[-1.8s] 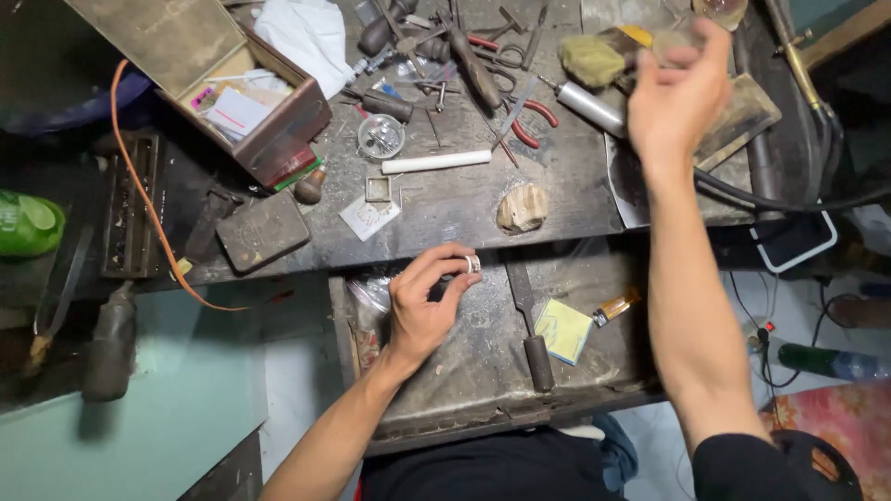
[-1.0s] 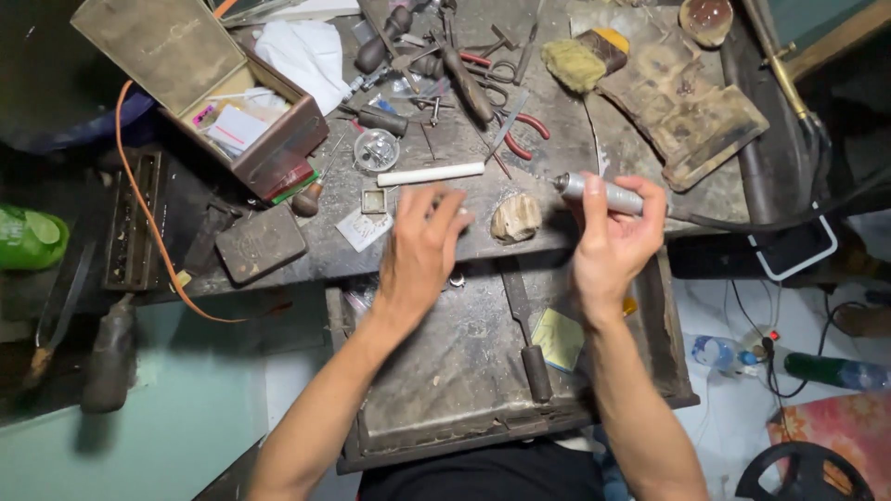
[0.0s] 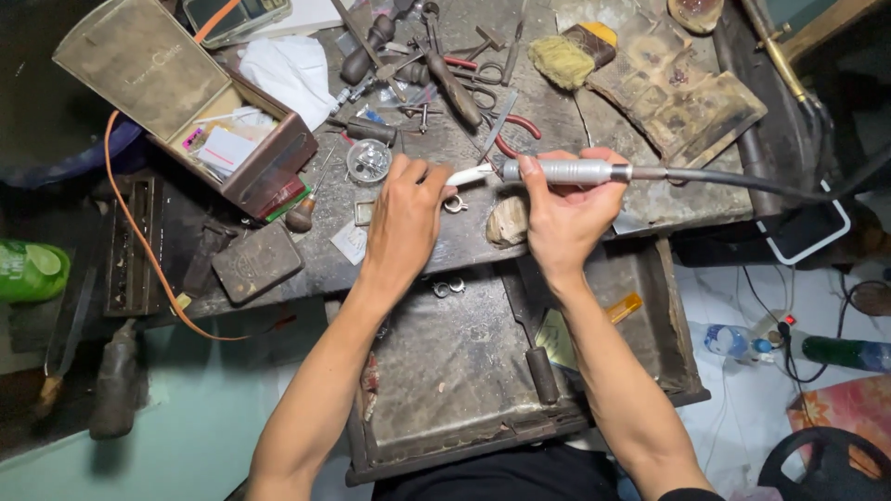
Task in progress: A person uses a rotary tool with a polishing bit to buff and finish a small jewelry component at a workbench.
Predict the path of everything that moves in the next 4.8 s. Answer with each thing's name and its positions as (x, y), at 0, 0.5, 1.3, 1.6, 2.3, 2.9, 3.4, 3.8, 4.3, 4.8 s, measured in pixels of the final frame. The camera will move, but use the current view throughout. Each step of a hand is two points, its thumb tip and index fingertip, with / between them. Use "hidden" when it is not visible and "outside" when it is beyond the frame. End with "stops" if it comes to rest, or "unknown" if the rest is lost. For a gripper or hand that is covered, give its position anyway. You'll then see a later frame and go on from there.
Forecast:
silver rotary tool handpiece: (568, 173) (640, 168) (611, 137) (619, 151) (609, 172) (608, 171) (604, 170) (604, 167) (604, 166) (629, 167)
small silver ring workpiece: (454, 203) (469, 196) (494, 183) (506, 197) (512, 195) stops
white cylindrical stick: (459, 177) (410, 176) stops
left hand: (455, 188)/(449, 181) (458, 216)/(469, 202) (503, 192)/(510, 171) (506, 204)/(511, 190) (507, 196)/(508, 190) (507, 197)/(508, 191) (509, 196)/(509, 198) (510, 197)/(508, 197) (510, 196)/(508, 197) (508, 195)/(511, 190)
right hand: (521, 153)/(584, 153) (628, 136)/(692, 126) (653, 89)/(610, 134) (635, 105)/(605, 161) (612, 130)/(598, 167) (607, 129)/(597, 165) (594, 133)/(593, 172) (593, 131)/(594, 169) (589, 130)/(591, 169) (619, 131)/(612, 167)

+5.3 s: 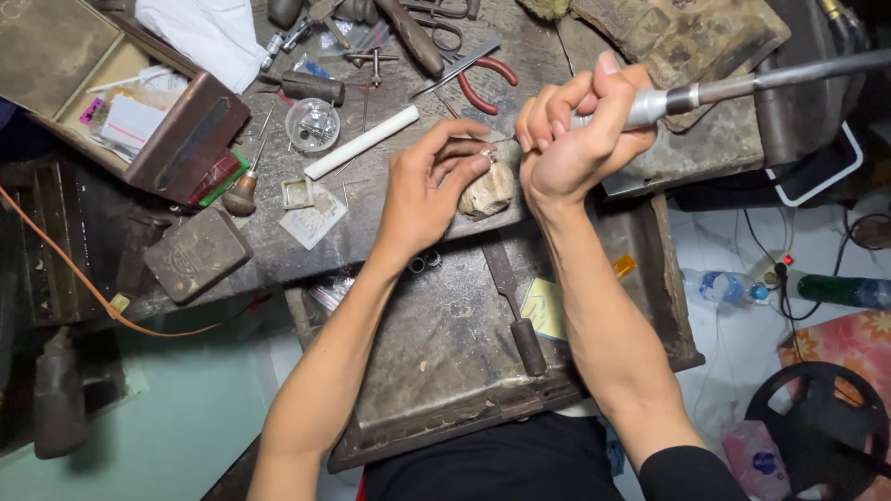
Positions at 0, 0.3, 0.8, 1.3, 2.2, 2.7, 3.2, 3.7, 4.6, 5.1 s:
silver rotary tool handpiece: (613, 116) (605, 122) (601, 126) (595, 128) (596, 126) (594, 126) (613, 124) (573, 57) (599, 93) (593, 129)
left hand: (487, 160)/(487, 136) (484, 164)/(482, 158) (486, 159)/(474, 160) (481, 161)/(468, 165) (482, 161)/(467, 165) (482, 162)/(463, 164) (481, 161)/(473, 162) (479, 161)/(466, 166) (482, 162)/(473, 163) (480, 161)/(465, 167)
right hand: (603, 66)/(596, 111) (596, 71)/(588, 120) (589, 79)/(581, 124) (577, 83)/(570, 129) (576, 84)/(571, 124) (571, 82)/(569, 122) (594, 79)/(590, 121) (555, 5)/(558, 50) (583, 41)/(580, 96) (578, 81)/(580, 120)

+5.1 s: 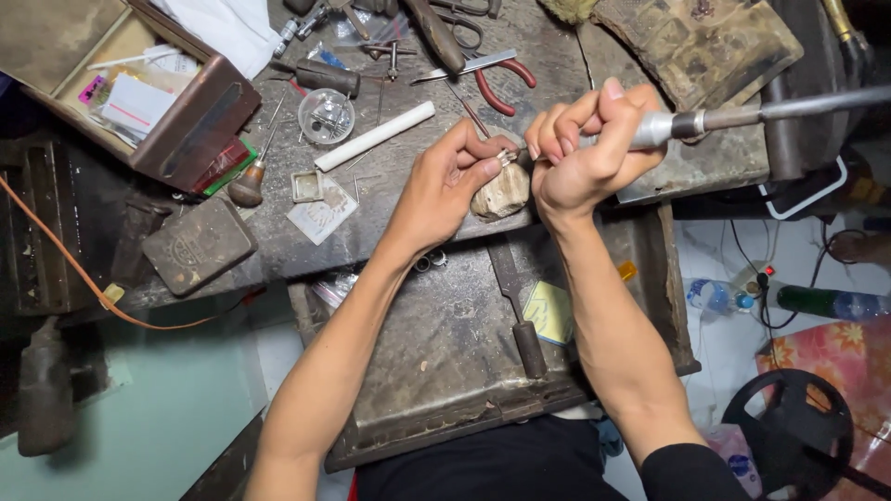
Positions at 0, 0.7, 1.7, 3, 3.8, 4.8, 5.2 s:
silver rotary tool handpiece: (620, 136) (612, 133) (640, 129) (615, 129) (609, 66) (638, 103) (632, 130)
right hand: (609, 88)/(607, 127) (589, 90)/(594, 128) (621, 86)/(620, 120) (591, 89)/(595, 124) (589, 12)/(587, 51) (649, 34)/(627, 89) (630, 76)/(613, 122)

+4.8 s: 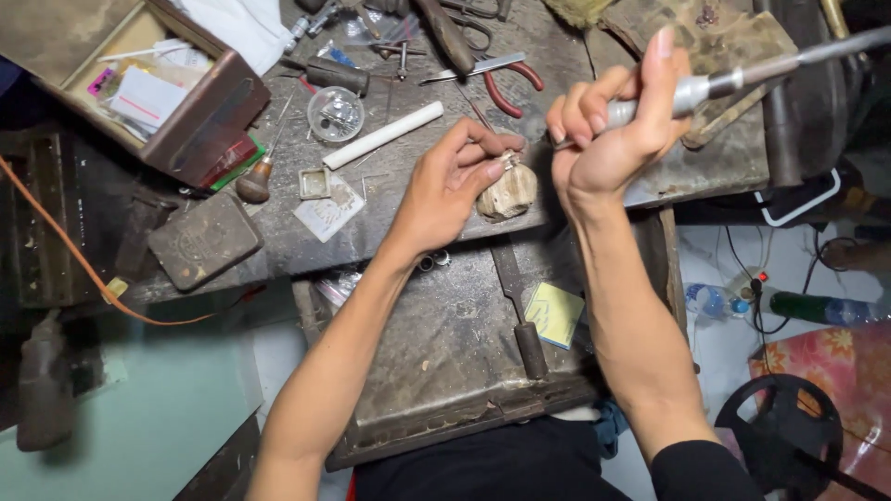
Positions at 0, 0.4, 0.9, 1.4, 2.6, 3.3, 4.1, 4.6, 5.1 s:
silver rotary tool handpiece: (646, 107) (639, 133) (634, 136) (625, 142) (624, 140) (624, 144) (619, 138) (619, 136) (648, 139)
right hand: (659, 40)/(634, 94) (638, 81)/(620, 125) (626, 86)/(617, 126) (620, 93)/(617, 121) (634, 87)/(609, 134) (622, 94)/(610, 137) (608, 94)/(603, 129) (606, 92)/(601, 130) (680, 95)/(648, 106)

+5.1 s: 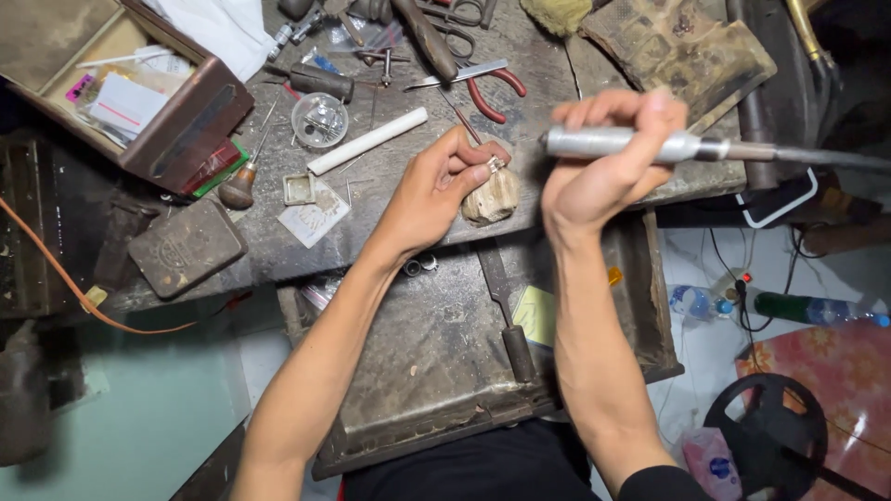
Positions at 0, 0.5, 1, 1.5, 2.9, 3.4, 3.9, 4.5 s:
silver rotary tool handpiece: (626, 145) (671, 158) (633, 156) (617, 164) (603, 151) (602, 139) (601, 137) (515, 54)
left hand: (485, 171)/(470, 174) (485, 169)/(466, 173) (485, 169)/(480, 160) (487, 170)/(484, 160) (485, 171)/(479, 172) stops
right hand: (656, 102)/(626, 113) (747, 143)/(712, 157) (720, 122)/(687, 164) (692, 124)/(650, 129) (610, 98)/(594, 144) (592, 97)/(586, 136) (591, 93)/(584, 133) (496, 4)/(506, 50)

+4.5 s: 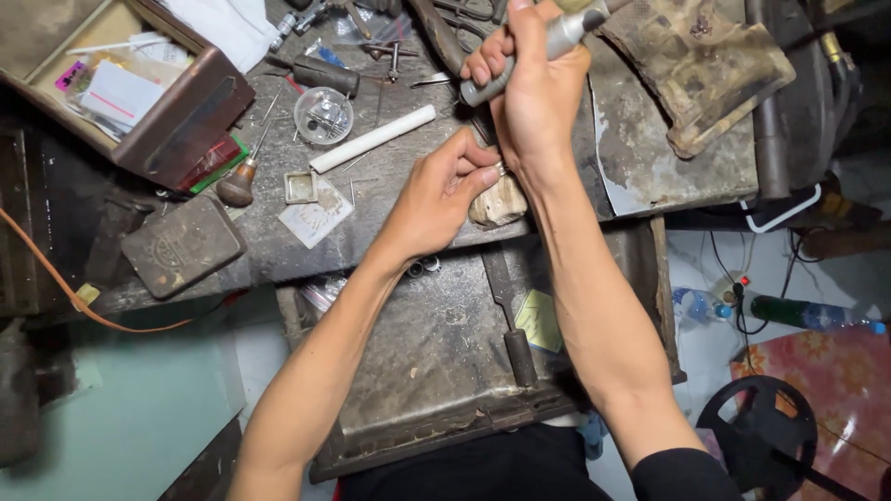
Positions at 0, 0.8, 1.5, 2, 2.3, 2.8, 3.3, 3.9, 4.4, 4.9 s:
silver rotary tool handpiece: (532, 53) (630, 122) (616, 146) (610, 146) (609, 144) (614, 141) (544, 57) (534, 56) (527, 59) (549, 60)
right hand: outside/(523, 48) (618, 72)/(615, 125) (596, 98)/(597, 139) (590, 100)/(589, 142) (589, 101)/(592, 141) (595, 95)/(591, 137) (527, 3)/(536, 53) (511, 4)/(524, 49) (502, 3)/(515, 47) (528, 7)/(542, 50)

